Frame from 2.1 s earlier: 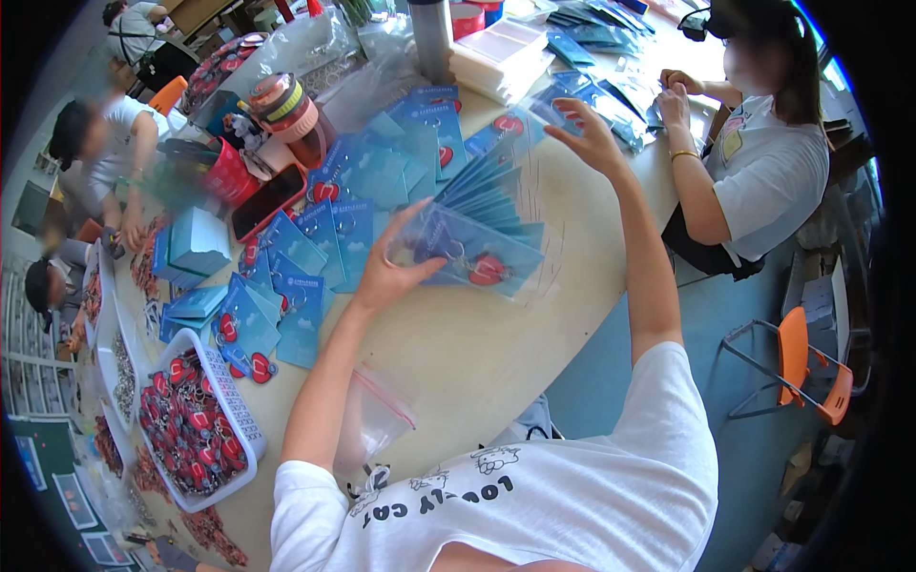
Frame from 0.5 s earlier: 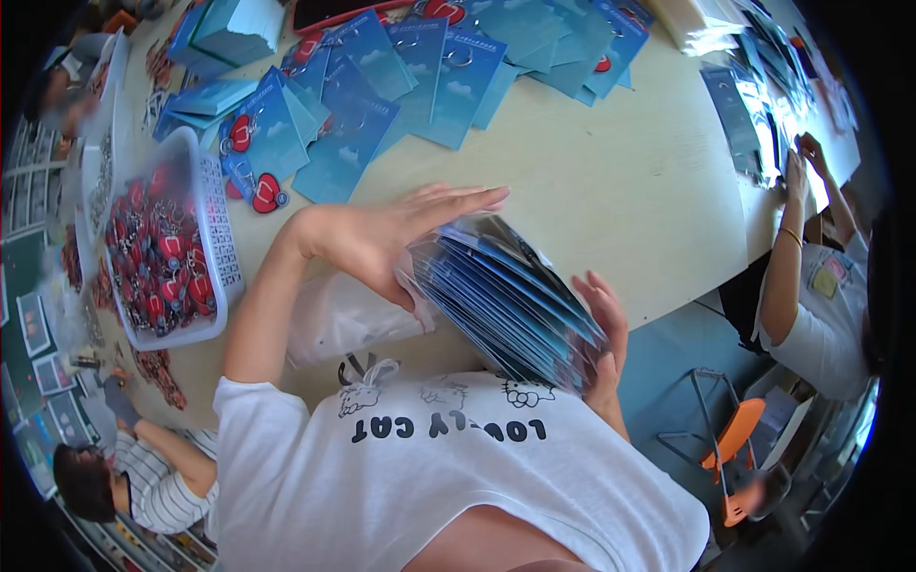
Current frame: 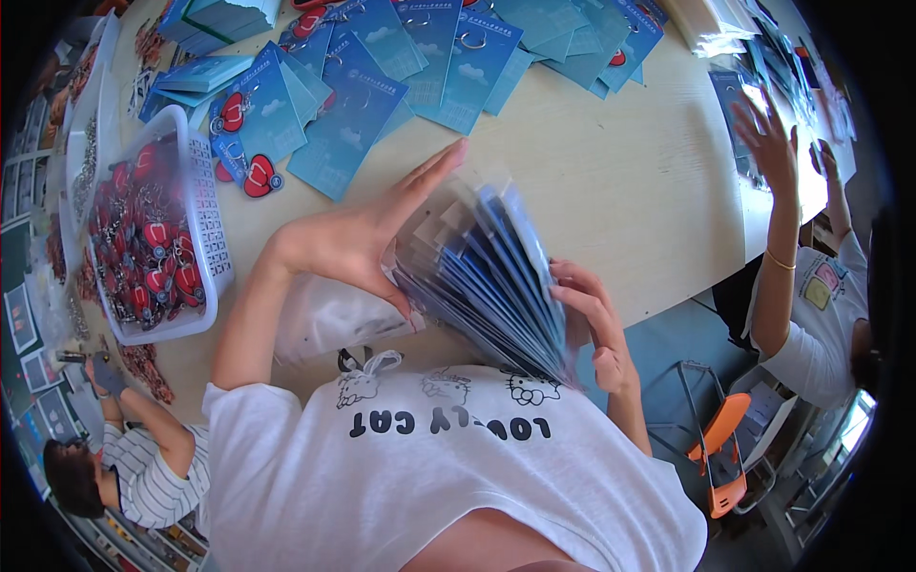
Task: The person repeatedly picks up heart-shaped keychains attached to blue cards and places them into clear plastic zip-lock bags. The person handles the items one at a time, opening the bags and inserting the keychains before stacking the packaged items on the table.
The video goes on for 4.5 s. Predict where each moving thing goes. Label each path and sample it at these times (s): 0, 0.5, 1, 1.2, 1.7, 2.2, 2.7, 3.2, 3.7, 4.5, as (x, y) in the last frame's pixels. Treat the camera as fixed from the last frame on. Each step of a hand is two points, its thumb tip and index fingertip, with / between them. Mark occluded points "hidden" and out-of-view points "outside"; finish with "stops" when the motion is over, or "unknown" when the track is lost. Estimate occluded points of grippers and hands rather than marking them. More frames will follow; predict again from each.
stack of bagged keychain cards: (484, 283) (492, 330) (507, 357) (500, 359) (496, 373) (761, 266) (790, 77) (763, 59) (787, 79) (787, 79)
stack of clear plastic bags: (343, 317) (343, 317) (343, 317) (343, 317) (343, 317) (343, 317) (343, 317) (343, 317) (334, 303) (430, 274)
left hand: (409, 311)/(462, 143) (435, 309)/(509, 214) (445, 319)/(519, 245) (444, 322)/(505, 250) (421, 335)/(481, 279) (676, 160)/(756, 185) (764, 27)/(797, 52) (747, 80)/(772, 91) (328, 378)/(275, 320) (341, 193)/(263, 138)
right hand: (601, 357)/(555, 287) (575, 402)/(569, 278) (541, 382)/(559, 310) (548, 370)/(569, 312) (548, 351)/(545, 318) (719, 268)/(751, 255) (787, 122)/(804, 108) (775, 85)/(770, 76) (721, 163)/(752, 132) (635, 8)/(679, 4)

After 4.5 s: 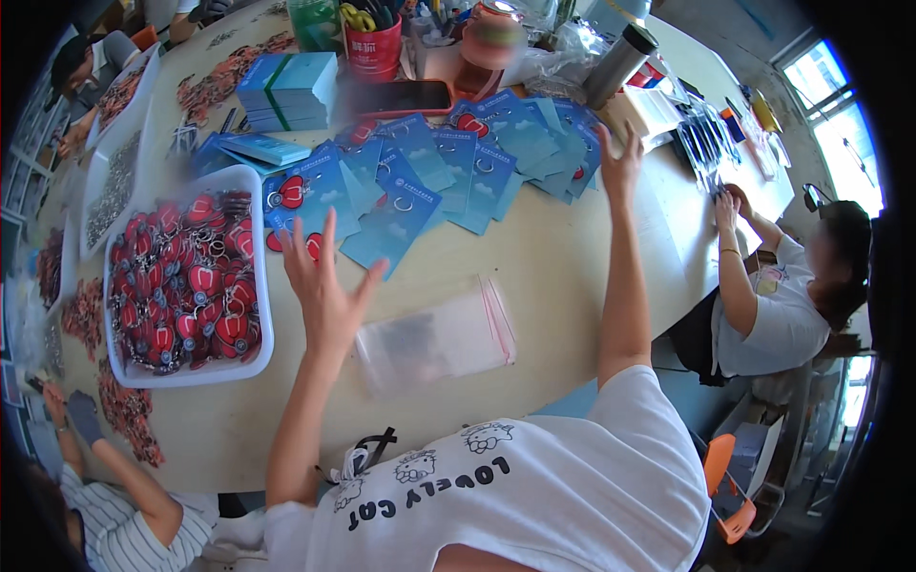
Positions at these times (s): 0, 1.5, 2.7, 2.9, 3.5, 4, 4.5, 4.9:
pile of blue keychain cards: (437, 169) (422, 185) (440, 189) stops
blue card with heart keychain: hidden (340, 164) (416, 205) (487, 196) (560, 232) (551, 252) (496, 300) (476, 309)
left hand: (389, 270)/(331, 215) (380, 233)/(358, 207) (426, 215)/(412, 194) (479, 259)/(463, 224) (485, 308)/(484, 282) (468, 295)/(461, 286) (484, 311)/(480, 292) (473, 330)/(470, 297)
right hand: (588, 130)/(619, 119) (390, 170)/(387, 121) (473, 229)/(462, 206) (540, 221)/(526, 204) (594, 253)/(587, 241) (596, 254)/(581, 245) (535, 278)/(534, 257) (527, 283)/(533, 281)

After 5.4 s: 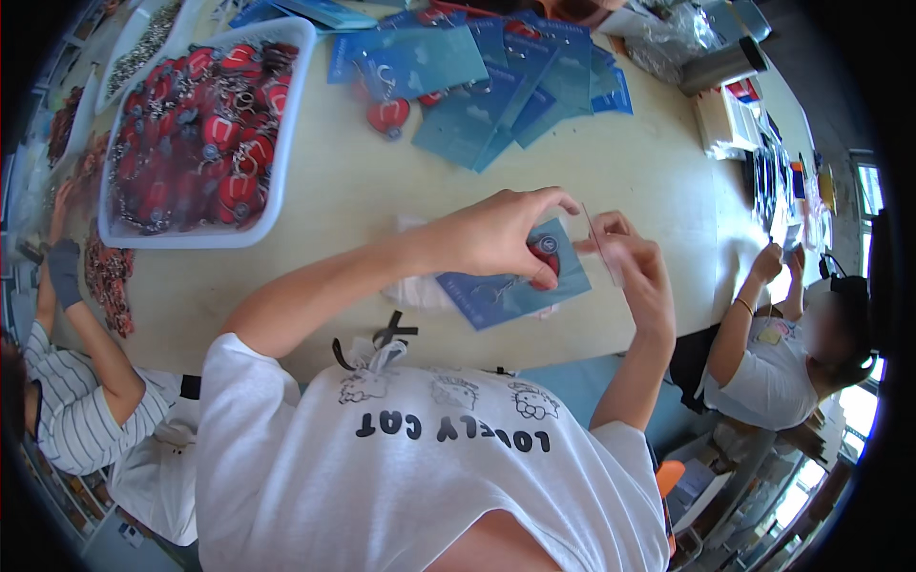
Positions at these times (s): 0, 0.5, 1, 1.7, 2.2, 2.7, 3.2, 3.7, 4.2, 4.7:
blue card with heart keychain: (515, 276) (647, 188) (656, 185) stops
clear plastic bag: (515, 276) (647, 188) (656, 185) stops
blue card with heart keychain: (408, 61) (421, 63) (474, 48) (549, 191) (622, 213) (623, 219) (616, 203) (568, 235) (532, 249) (508, 282)
clear plastic bag: hidden hidden hidden hidden (500, 250) (500, 245) (509, 237) (522, 242) (516, 252) (509, 282)
left hand: (549, 277)/(574, 208) (411, 67)/(400, 40) (445, 18)/(426, 12) (544, 142)/(529, 130) (518, 238)/(513, 208) (500, 230)/(503, 219) (501, 228)/(504, 213) (529, 239)/(529, 218) (513, 256)/(517, 222) (542, 282)/(561, 246)
right hand: (587, 254)/(584, 239) (689, 202)/(702, 196) (439, 143)/(493, 88) (592, 195)/(599, 181) (655, 248)/(653, 235) (659, 247)/(659, 234) (654, 231)/(654, 215) (620, 231)/(621, 208) (583, 238)/(593, 234) (562, 271)/(563, 270)

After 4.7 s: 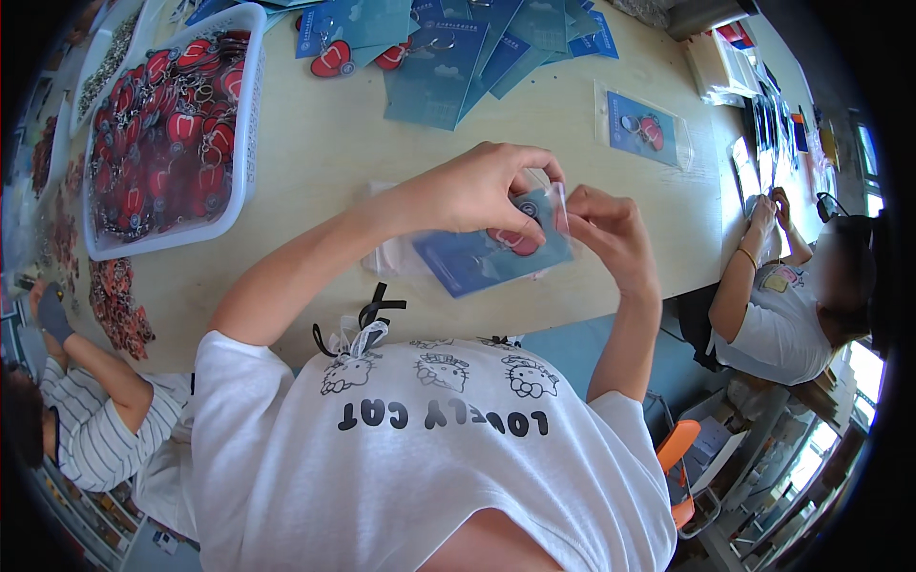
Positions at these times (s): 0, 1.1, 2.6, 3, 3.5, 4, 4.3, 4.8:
blue card with heart keychain: (494, 243) (631, 137) stops
clear plastic bag: (494, 243) (631, 137) stops
blue card with heart keychain: (353, 26) (362, 18) (490, 42) (621, 160) (601, 125) (594, 148) (587, 172) (529, 188)
clear plastic bag: hidden hidden hidden (489, 210) (496, 179) (469, 193) (466, 198) (478, 203)
left hand: (532, 240)/(550, 200) (387, 21)/outside (439, 48)/(437, 30) (490, 200)/(482, 155) (494, 182)/(483, 174) (498, 189)/(507, 157) (514, 191)/(515, 154) (509, 205)/(508, 171)
right hand: (554, 226)/(556, 225) (682, 164)/(697, 153) (563, 62)/(561, 41) (645, 198)/(643, 184) (638, 154)/(635, 138) (650, 154)/(645, 130) (643, 168)/(644, 137) (595, 179)/(602, 160)

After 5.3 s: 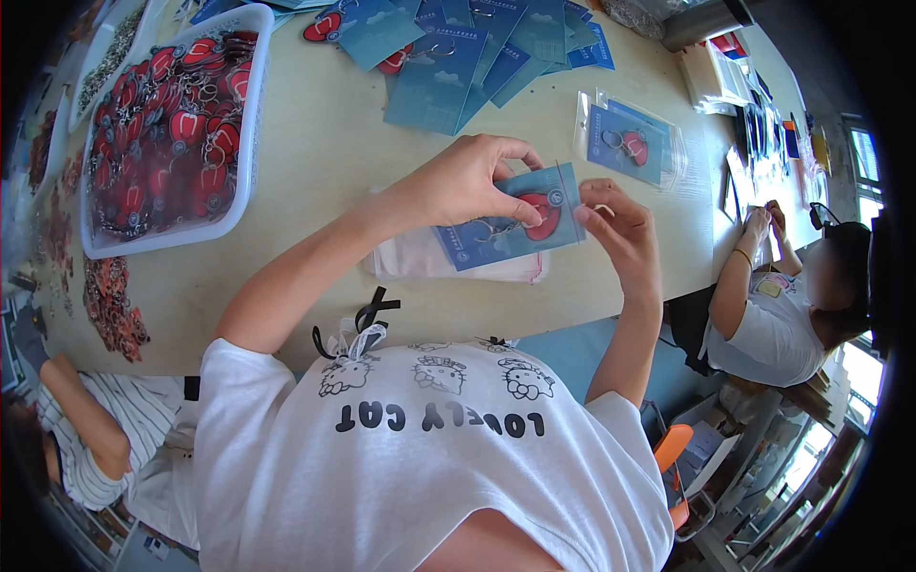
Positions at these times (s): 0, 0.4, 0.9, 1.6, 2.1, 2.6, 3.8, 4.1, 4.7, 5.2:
blue card with heart keychain: (508, 217) (487, 239) (621, 114) stops
clear plastic bag: (504, 219) (487, 239) (621, 114) stops
blue card with heart keychain: (435, 80) (435, 80) (435, 80) (547, 28) (559, 79) (597, 154) (559, 206) (515, 193) (491, 235) (486, 235)
clear plastic bag: hidden hidden hidden hidden hidden (462, 217) (450, 217) (464, 210) (487, 235) (486, 235)
left hand: (535, 222)/(538, 180) (546, 233)/(560, 187) (436, 123)/(415, 73) (521, 48)/(512, 25) (533, 127)/(518, 103) (478, 198)/(469, 183) (484, 191)/(480, 186) (481, 211)/(487, 189) (485, 249)/(501, 210) (518, 239)/(536, 191)
right hand: (575, 211)/(575, 209) (566, 232)/(565, 217) (628, 95)/(645, 79) (584, 27)/(585, 1) (596, 142)/(590, 126) (633, 192)/(632, 172) (608, 205)/(598, 188) (566, 193)/(574, 164) (557, 247)/(559, 239) (556, 243)/(556, 218)

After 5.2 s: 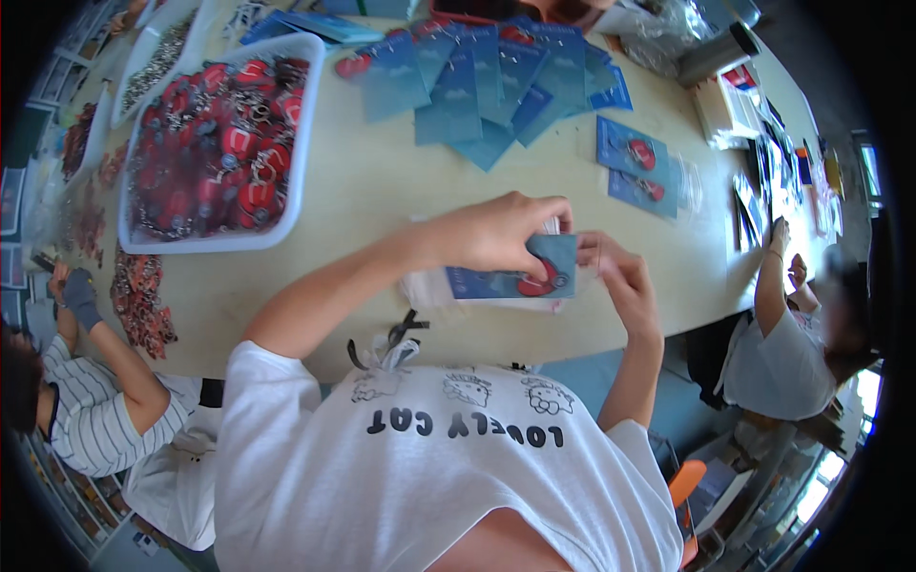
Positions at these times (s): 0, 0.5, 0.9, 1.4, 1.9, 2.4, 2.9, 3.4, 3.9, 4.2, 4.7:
blue card with heart keychain: (512, 267) (644, 153) stops
clear plastic bag: (512, 267) (644, 153) stops
blue card with heart keychain: (391, 76) (391, 76) (410, 71) (442, 36) (524, 114) (511, 109) (496, 120) (623, 174) (620, 179) (612, 181) (600, 208)
clear plastic bag: hidden hidden hidden hidden hidden hidden hidden (497, 252) (502, 241) (488, 236) (501, 228)
left hand: (543, 270)/(561, 226) (435, 135)/(391, 89) (437, 145)/(401, 100) (388, 109)/(370, 86) (527, 147)/(523, 121) (486, 126)/(502, 125) (510, 157)/(496, 126) (504, 251)/(498, 219) (489, 219)/(482, 212) (490, 222)/(488, 218) (514, 213)/(510, 210)
right hand: (577, 275)/(578, 252) (640, 130)/(659, 109) (413, 92)/(447, 66) (473, 51)/(479, 30) (563, 134)/(547, 109) (516, 181)/(544, 162) (549, 206)/(560, 177) (642, 215)/(638, 204) (629, 223)/(631, 210) (644, 219)/(639, 217) (655, 216)/(646, 203)

